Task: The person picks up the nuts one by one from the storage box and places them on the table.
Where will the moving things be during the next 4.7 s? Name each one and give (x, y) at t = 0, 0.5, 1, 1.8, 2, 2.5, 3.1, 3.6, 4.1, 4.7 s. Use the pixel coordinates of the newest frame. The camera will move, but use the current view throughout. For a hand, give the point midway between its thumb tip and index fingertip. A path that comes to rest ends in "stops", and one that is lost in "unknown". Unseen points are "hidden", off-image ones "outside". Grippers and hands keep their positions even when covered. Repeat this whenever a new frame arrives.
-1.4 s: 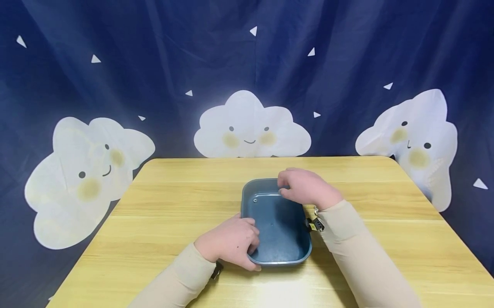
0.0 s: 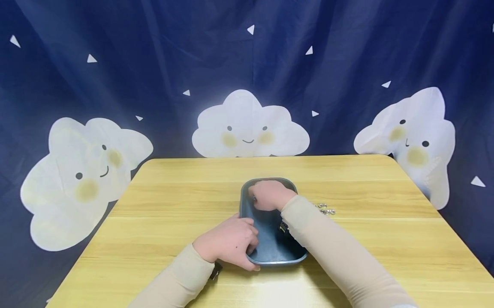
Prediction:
right hand: (255, 203) (256, 203) (258, 205) (260, 204) (261, 202) (276, 190) (301, 189) (322, 195) (333, 204) (333, 206)

